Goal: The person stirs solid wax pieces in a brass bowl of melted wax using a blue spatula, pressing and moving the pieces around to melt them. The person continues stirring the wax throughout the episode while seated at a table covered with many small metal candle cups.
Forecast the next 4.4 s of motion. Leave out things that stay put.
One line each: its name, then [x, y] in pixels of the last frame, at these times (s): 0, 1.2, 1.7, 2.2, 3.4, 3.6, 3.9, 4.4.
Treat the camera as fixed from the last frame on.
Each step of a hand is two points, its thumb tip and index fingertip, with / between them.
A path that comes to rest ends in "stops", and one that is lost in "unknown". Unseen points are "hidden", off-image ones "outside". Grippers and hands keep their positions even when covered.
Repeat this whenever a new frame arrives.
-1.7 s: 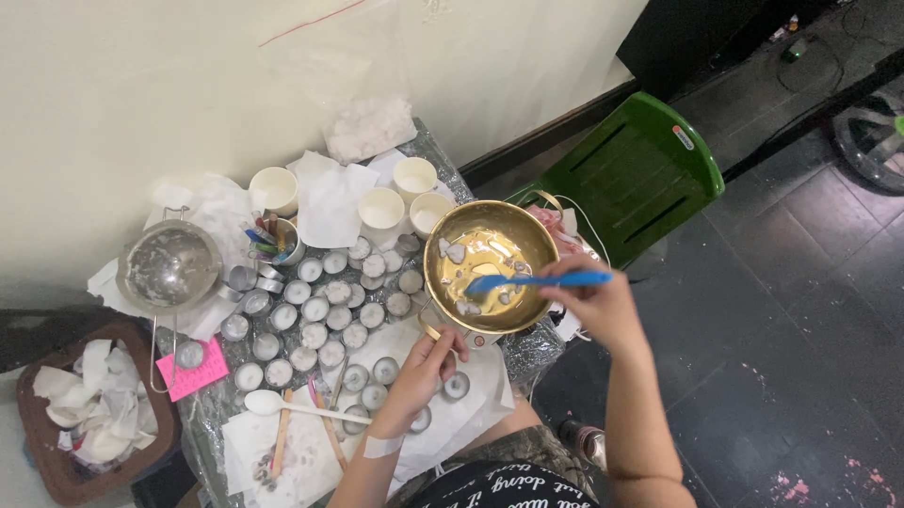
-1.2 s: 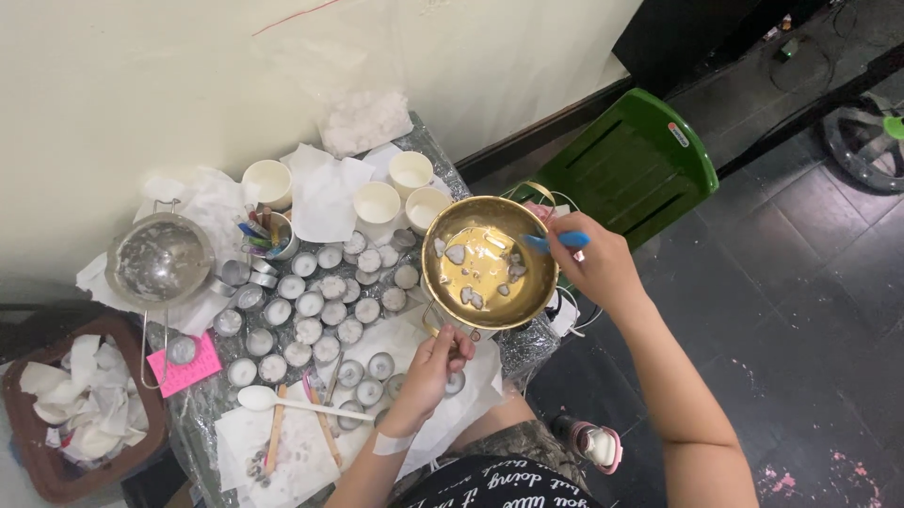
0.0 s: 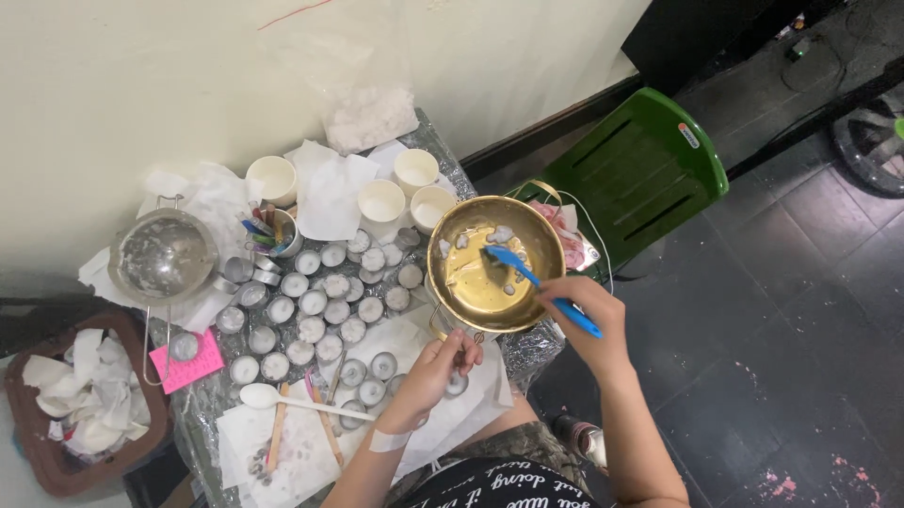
blue spatula: [541, 288] [510, 308] [525, 325] [544, 260] [503, 256] [508, 279] [581, 249] [579, 262]
left hand: [458, 330]/[469, 363] [457, 330]/[465, 364] [454, 329]/[466, 361] [457, 330]/[466, 363] [444, 322]/[448, 359] stops
right hand: [540, 301]/[547, 294] [505, 333]/[518, 326] [515, 336]/[527, 338] [544, 262]/[548, 261] [497, 257]/[503, 255] [509, 277]/[511, 276] [588, 244]/[585, 242] [580, 264]/[582, 263]

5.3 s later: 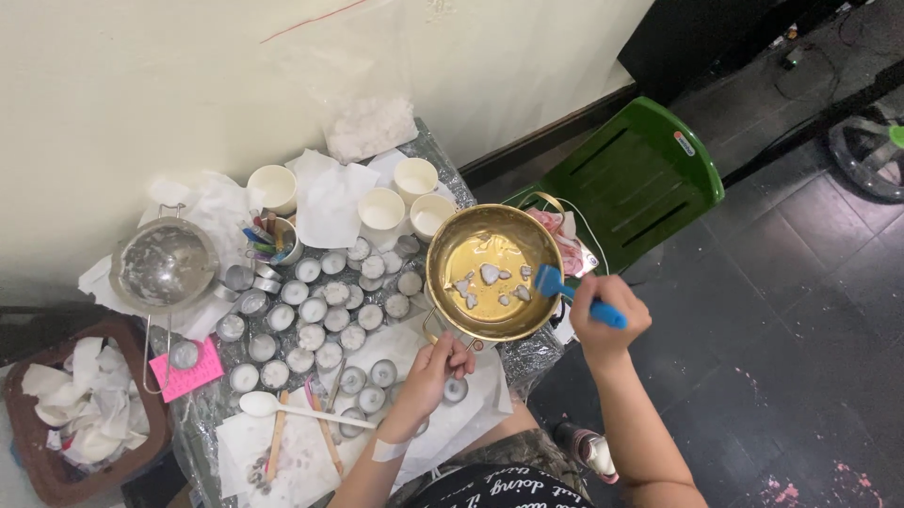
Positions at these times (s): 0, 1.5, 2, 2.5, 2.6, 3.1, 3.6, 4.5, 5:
blue spatula: [579, 296] [560, 275] [530, 258] [579, 306] [561, 323] [577, 286] [559, 265] [541, 269] [568, 273]
right hand: [592, 271]/[587, 289] [553, 278]/[575, 278] [533, 265]/[541, 258] [582, 301]/[587, 309] [575, 311]/[570, 318] [587, 284]/[592, 274] [563, 263]/[568, 255] [542, 294]/[543, 282] [570, 268]/[581, 266]

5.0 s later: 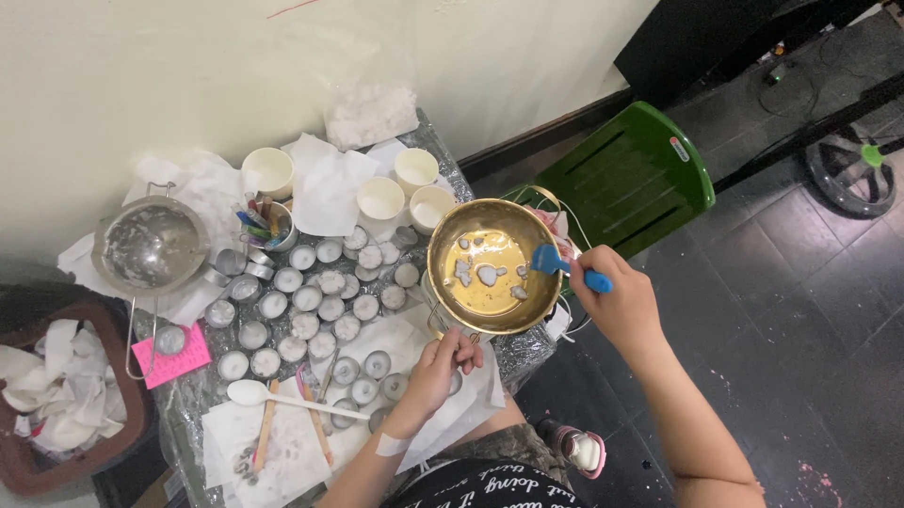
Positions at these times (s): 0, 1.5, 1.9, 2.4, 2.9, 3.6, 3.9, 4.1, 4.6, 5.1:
blue spatula: [569, 270] [535, 285] [543, 303] [535, 331] [525, 295] [535, 293] [532, 287] [520, 305] [536, 267] [548, 269]
largest pale wax chunk: [487, 274] [488, 296] [483, 303] [469, 282] [492, 237] [509, 250] [511, 250] [520, 260] [517, 264] [513, 264]
left hand: [452, 327]/[460, 362] [443, 324]/[447, 359] [426, 326]/[448, 352] [424, 322]/[443, 343] [425, 326]/[439, 348] stops
right hand: [572, 265]/[583, 263] [533, 310]/[539, 303] [544, 318]/[544, 313] [554, 332]/[551, 343] [532, 312]/[527, 310] [541, 302]/[534, 299] [534, 303]/[523, 302] [540, 304]/[528, 317] [550, 265]/[540, 268] [556, 277]/[561, 260]

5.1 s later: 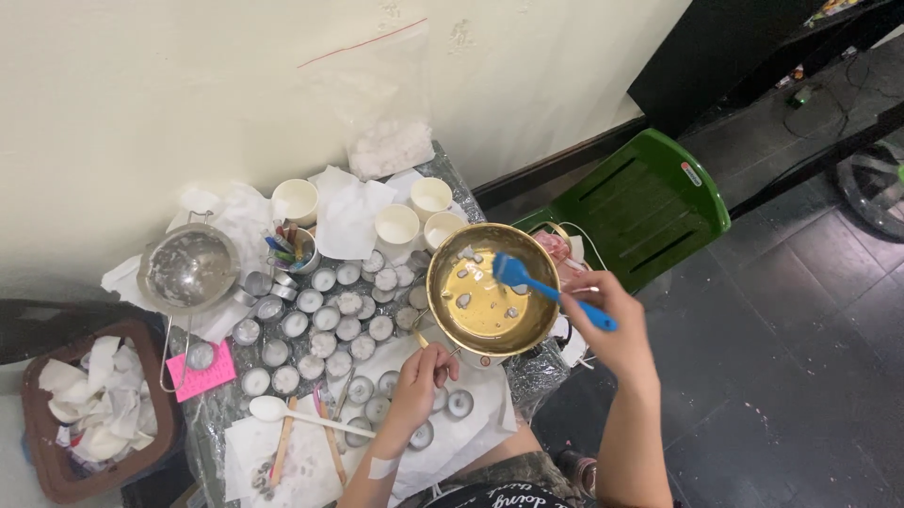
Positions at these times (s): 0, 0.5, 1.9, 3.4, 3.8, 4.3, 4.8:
blue spatula: [554, 294] [527, 287] [518, 328] [535, 302] [517, 300] [541, 289] [559, 325]
largest pale wax chunk: [520, 288] hidden [522, 285] [450, 266] [504, 341] [500, 331] [498, 336]
right hand: [562, 302]/[567, 285] [546, 291]/[548, 281] [545, 321]/[541, 325] [548, 310]/[544, 304] [527, 317]/[528, 311] [546, 304]/[549, 299] [561, 296]/[560, 299]

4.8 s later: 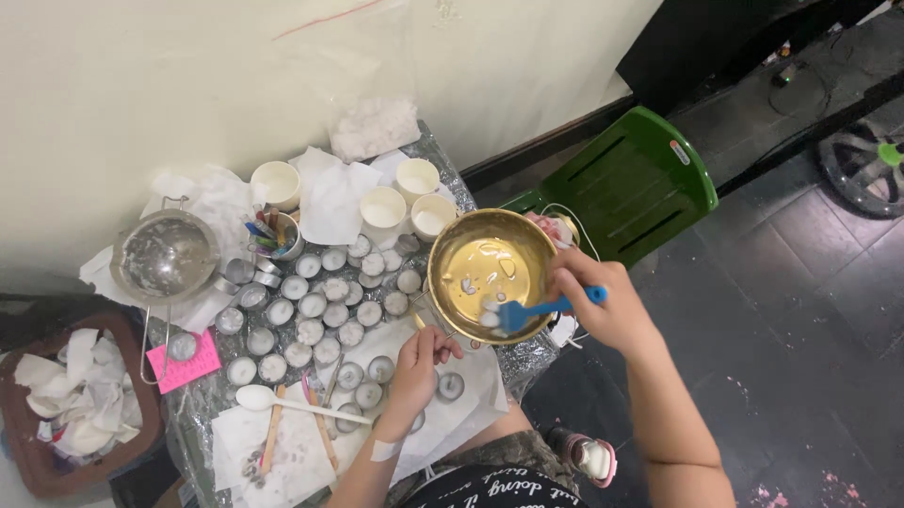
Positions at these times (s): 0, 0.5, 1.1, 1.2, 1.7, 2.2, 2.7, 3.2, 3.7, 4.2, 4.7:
blue spatula: [551, 306] [555, 264] [550, 274] [548, 280] [533, 308] [495, 280] [513, 291] [501, 262] [543, 266] [525, 247] [512, 305]
largest pale wax chunk: [490, 319] [467, 297] [469, 293] [469, 293] [469, 293] [477, 282] [474, 283] [476, 282] [476, 282] [476, 282] [473, 296]
right hand: [553, 277]/[552, 280] [543, 251]/[552, 250] [536, 231]/[540, 252] [539, 227]/[545, 257] [562, 263]/[557, 293] [512, 290]/[498, 297] [535, 289]/[525, 296] [500, 271]/[492, 273] [557, 279]/[561, 266] [546, 257]/[542, 250] [535, 345]/[527, 341]

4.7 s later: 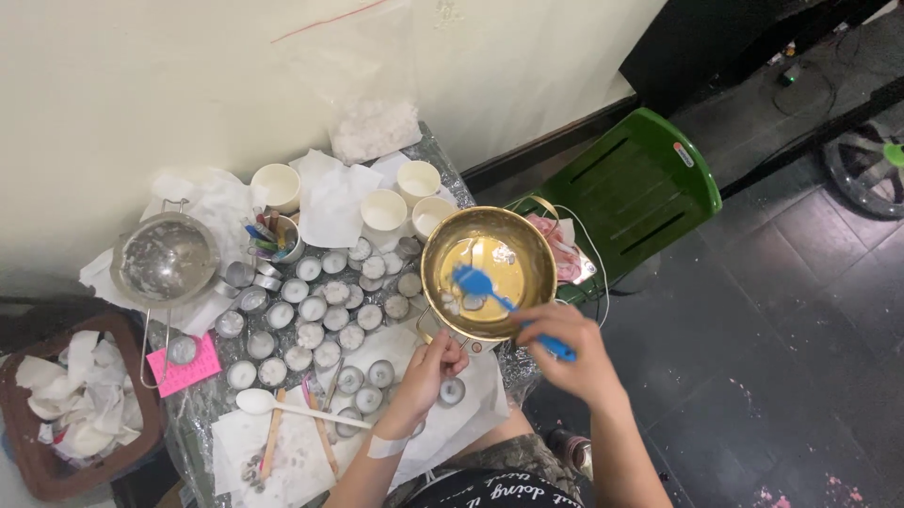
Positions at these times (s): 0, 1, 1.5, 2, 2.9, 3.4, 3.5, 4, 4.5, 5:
blue spatula: [511, 310] [504, 308] [535, 321] [505, 229] [519, 208] [504, 216] [500, 218] [476, 232] [486, 234] [523, 213]
largest pale wax chunk: [472, 301] [449, 261] [462, 249] [461, 250] [466, 236] [463, 246] [461, 250] [459, 261] [469, 286] [471, 287]
right hand: [535, 351]/[527, 347] [525, 333]/[520, 326] [557, 308]/[547, 331] [508, 208]/[516, 207] [520, 184]/[527, 187] [505, 191]/[516, 194] [500, 192]/[512, 195] [463, 209]/[479, 208] [477, 217]/[492, 212] [527, 184]/[547, 200]

